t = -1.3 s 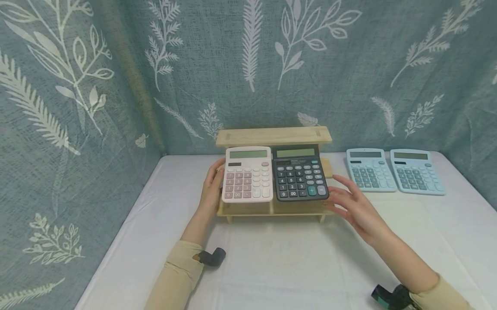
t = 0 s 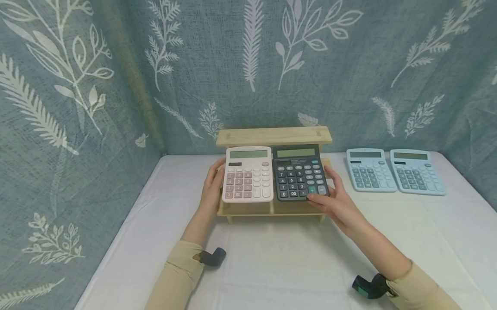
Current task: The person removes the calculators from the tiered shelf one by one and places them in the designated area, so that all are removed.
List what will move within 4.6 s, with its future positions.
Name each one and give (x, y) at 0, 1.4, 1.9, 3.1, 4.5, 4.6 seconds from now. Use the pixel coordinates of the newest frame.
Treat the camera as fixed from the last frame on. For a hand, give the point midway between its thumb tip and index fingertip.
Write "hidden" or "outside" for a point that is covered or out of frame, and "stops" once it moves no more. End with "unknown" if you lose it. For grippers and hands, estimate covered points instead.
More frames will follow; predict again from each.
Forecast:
black calculator: (300, 173) hidden (300, 174) (304, 179) (318, 190) (322, 190)

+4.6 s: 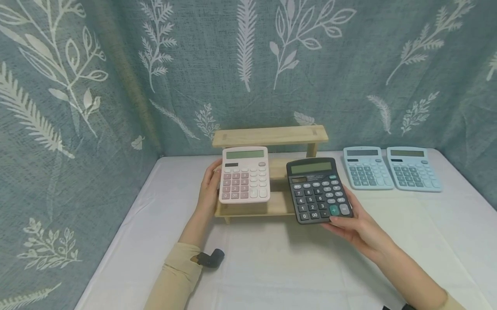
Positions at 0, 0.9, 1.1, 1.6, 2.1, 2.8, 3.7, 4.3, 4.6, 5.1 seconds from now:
black calculator: (318, 189) (350, 193) (356, 192) (370, 193) (380, 195) (384, 201) (386, 204) stops
right hand: (322, 199) (353, 203) (360, 203) (372, 201) (384, 204) (389, 209) (395, 214) (395, 215) (394, 215) (396, 219)

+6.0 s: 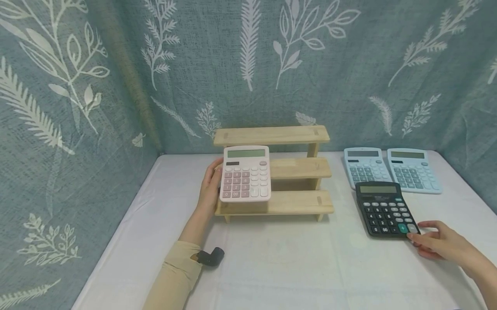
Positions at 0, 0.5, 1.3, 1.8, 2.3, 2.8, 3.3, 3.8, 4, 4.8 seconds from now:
right hand: (399, 227) (397, 221) (323, 204) (289, 198) (268, 190) (256, 181) (251, 178) stops

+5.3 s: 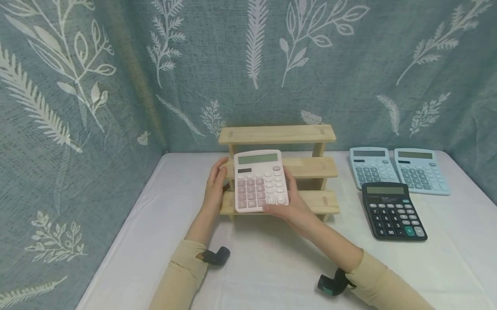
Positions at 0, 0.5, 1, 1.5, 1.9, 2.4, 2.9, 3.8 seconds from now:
pale pink calculator: (260, 180) (268, 186) (283, 195) (294, 200) (304, 204) (315, 208) (333, 209) (374, 207)
right hand: (263, 185) (272, 191) (286, 198) (297, 204) (307, 208) (319, 211) (337, 213) (377, 212)

